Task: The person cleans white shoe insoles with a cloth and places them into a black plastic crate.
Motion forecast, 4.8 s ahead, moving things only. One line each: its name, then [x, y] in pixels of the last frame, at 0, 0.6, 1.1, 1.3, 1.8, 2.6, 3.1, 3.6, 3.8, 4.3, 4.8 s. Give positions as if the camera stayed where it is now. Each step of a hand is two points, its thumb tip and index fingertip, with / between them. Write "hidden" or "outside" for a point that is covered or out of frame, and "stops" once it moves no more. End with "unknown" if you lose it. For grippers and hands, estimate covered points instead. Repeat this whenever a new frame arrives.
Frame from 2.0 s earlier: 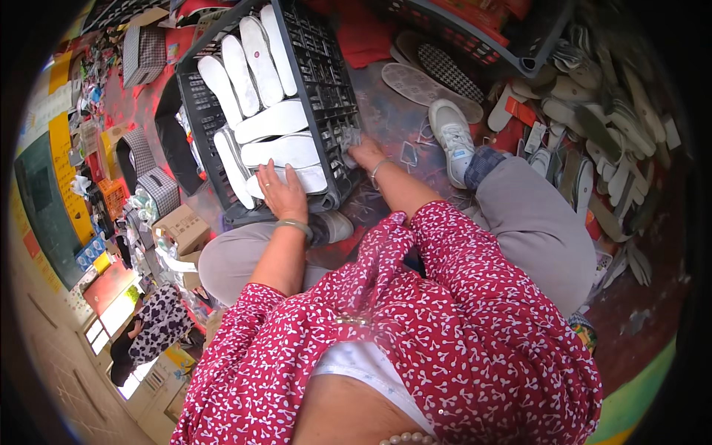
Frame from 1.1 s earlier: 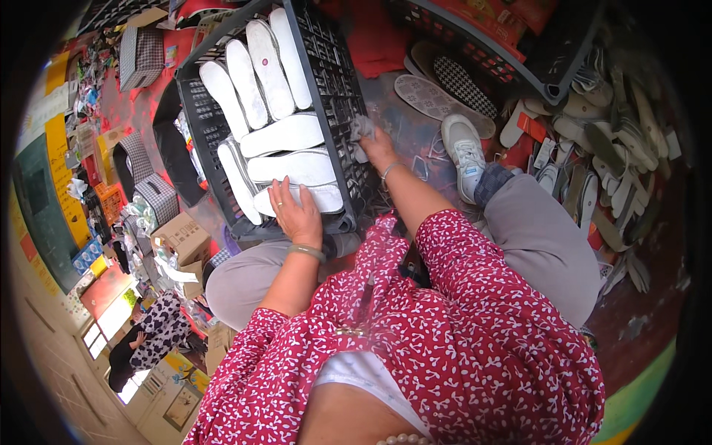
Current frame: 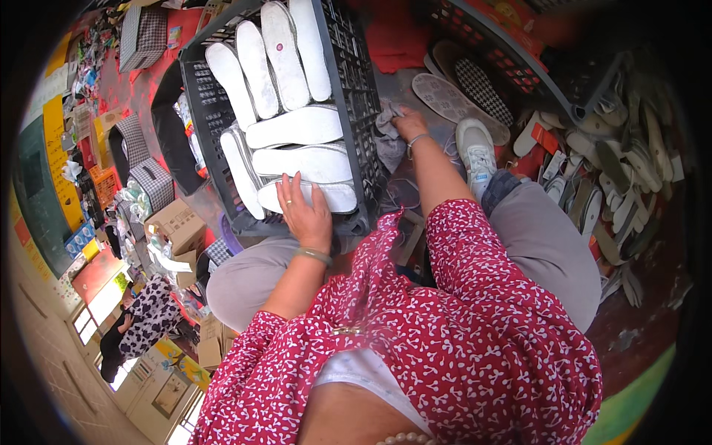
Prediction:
grey cleaning cloth: [388, 128] [381, 118] [378, 119] [385, 111] [387, 125] [384, 117] [387, 116] [403, 126] [375, 113] [377, 127] [382, 146]
right hand: [391, 119]/[397, 108] [382, 119]/[379, 108] [379, 121]/[382, 119] [379, 121]/[380, 117] [384, 122]/[389, 113] [385, 119]/[384, 112] [390, 118]/[395, 112] [399, 109]/[404, 101] [375, 119]/[375, 112] [377, 136]/[377, 127] [374, 136]/[378, 132]

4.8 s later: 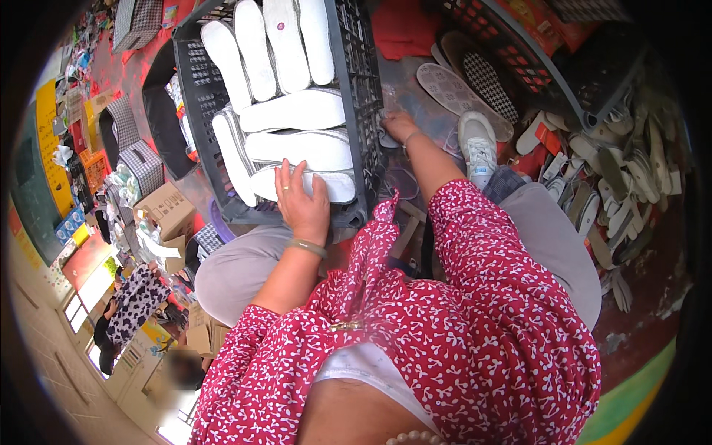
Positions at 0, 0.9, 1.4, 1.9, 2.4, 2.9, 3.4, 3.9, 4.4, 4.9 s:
grey cleaning cloth: [386, 131] [373, 141] [384, 106] [394, 157] [389, 177] [412, 126] [384, 142] [416, 241] [393, 219] [383, 230]
left hand: [316, 178]/[302, 164] [308, 179]/[295, 167] [323, 171]/[309, 159] [327, 218]/[312, 203] [328, 217]/[312, 202] [335, 210]/[318, 196] [328, 213]/[312, 199] [336, 234]/[323, 216] [341, 235]/[325, 216] unknown
right hand: [379, 120]/[382, 117] [376, 141]/[377, 138] [383, 117]/[378, 98] [394, 163]/[395, 147] [387, 183]/[387, 169] [412, 127]/[413, 114] [380, 150]/[377, 135] [403, 235]/[398, 224] [397, 225]/[390, 214] [393, 238]/[385, 229]

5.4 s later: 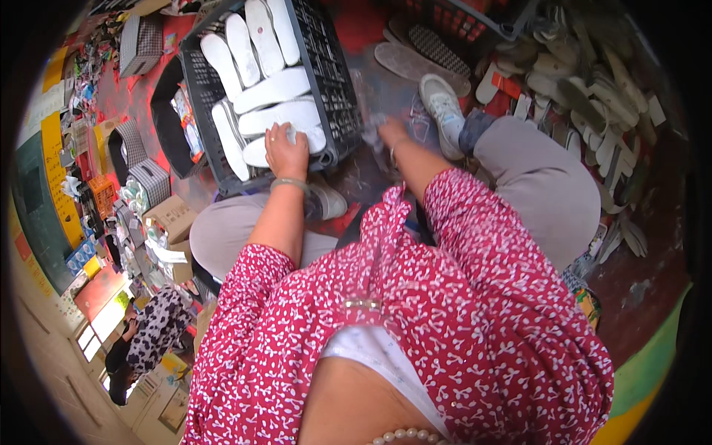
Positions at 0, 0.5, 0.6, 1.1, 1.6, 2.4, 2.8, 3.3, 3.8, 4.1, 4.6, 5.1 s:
grey cleaning cloth: [375, 133] [348, 106] [339, 100] [346, 125] [347, 123] [328, 136] [311, 135] [313, 141] [330, 147] [366, 140] [346, 135] [350, 103]
left hand: [298, 135]/[287, 125] [301, 129]/[290, 119] [295, 130]/[284, 121] [297, 130]/[287, 121] [303, 132]/[294, 123] [278, 130]/[271, 123] [279, 128]/[270, 121] [277, 129]/[269, 122] [285, 126]/[277, 119] [289, 116]/[281, 109] [297, 95]/[289, 89] [304, 77]/[297, 72]
right hand: [372, 125]/[366, 126] [350, 113]/[343, 102] [342, 104]/[333, 94] [354, 135]/[349, 128] [346, 131]/[347, 116] [330, 141]/[328, 139] [315, 154]/[317, 147] [316, 160]/[320, 153] [325, 172]/[330, 156] [372, 145]/[374, 143] [346, 121]/[347, 123] [350, 90]/[344, 92]

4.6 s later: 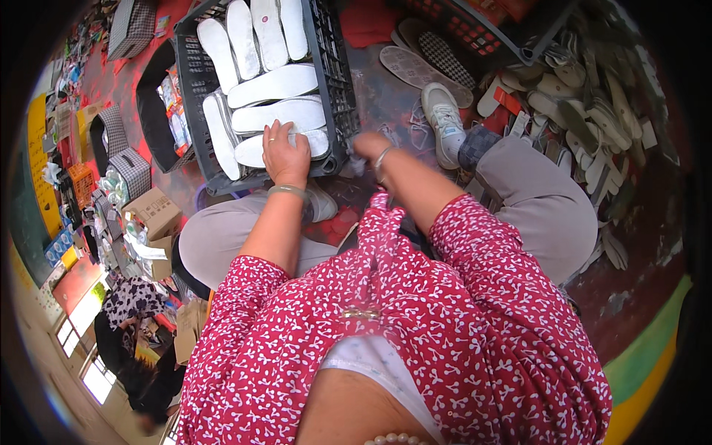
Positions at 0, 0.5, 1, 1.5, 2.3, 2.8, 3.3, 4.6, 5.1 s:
grey cleaning cloth: [355, 161] [363, 119] [365, 129] [360, 105] [357, 36] outside [343, 45] [184, 336] [215, 289]
left hand: [299, 136]/[290, 125] [308, 109]/[301, 100] [307, 118]/[300, 108] [306, 108]/[301, 97] [307, 104]/[301, 95] unknown
right hand: [356, 146]/[357, 146] [363, 103]/[356, 105] [366, 119]/[366, 122] [358, 104]/[360, 106] [357, 41]/[347, 32] outside [351, 32]/[345, 40] [247, 289]/[244, 276] [239, 285]/[240, 272]

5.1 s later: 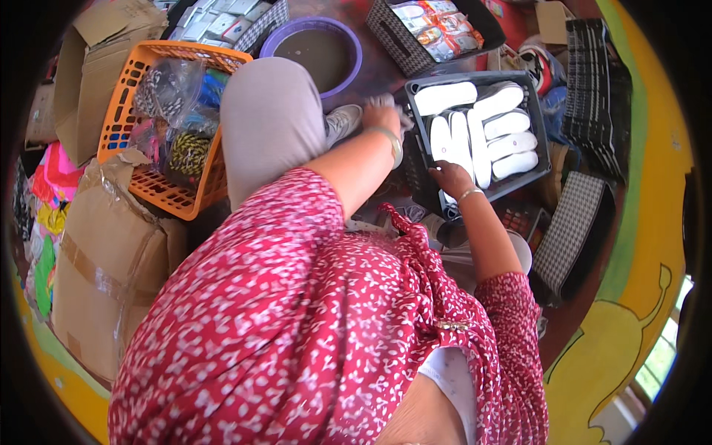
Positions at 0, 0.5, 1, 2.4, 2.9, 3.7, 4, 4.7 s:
grey cleaning cloth: [392, 111] [381, 98] [408, 99] [377, 80] [410, 84] [379, 85] [377, 85] [385, 119]
left hand: [385, 101]/[387, 101] [382, 95]/[386, 96] [411, 101]/[415, 96] [376, 78]/[382, 80] [418, 88]/[421, 89] [380, 85]/[380, 88] [373, 85]/[378, 80] [379, 114]/[383, 112]
right hand: [431, 170]/[437, 167] [462, 142]/[461, 137] [471, 134]/[470, 131] [453, 148]/[451, 144] [469, 156]/[467, 153] [457, 143]/[456, 140] [452, 162]/[451, 156] [469, 169]/[469, 166]

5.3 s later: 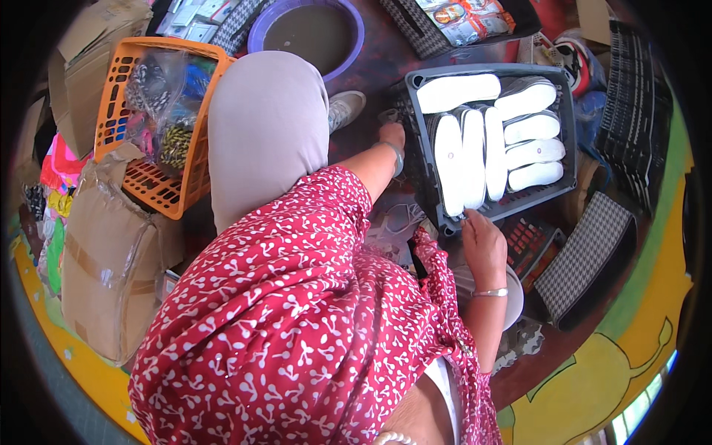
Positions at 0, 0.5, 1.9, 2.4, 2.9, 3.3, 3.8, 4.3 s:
grey cleaning cloth: [390, 117] [408, 161] [425, 191] [416, 185] [419, 199] [416, 194] [394, 129] [399, 126]
left hand: [397, 121]/[402, 122] [415, 162]/[423, 157] [417, 203]/[429, 197] [416, 191]/[419, 172] [405, 215]/[420, 199] [405, 217]/[419, 200] [394, 136]/[397, 126] [410, 129]/[416, 125]
right hand: [468, 224]/[470, 213] [467, 270]/[470, 261] [468, 263]/[471, 256] [461, 264]/[464, 260] [464, 259]/[467, 255] [460, 261]/[463, 256] [461, 230]/[464, 223] [469, 228]/[472, 221]

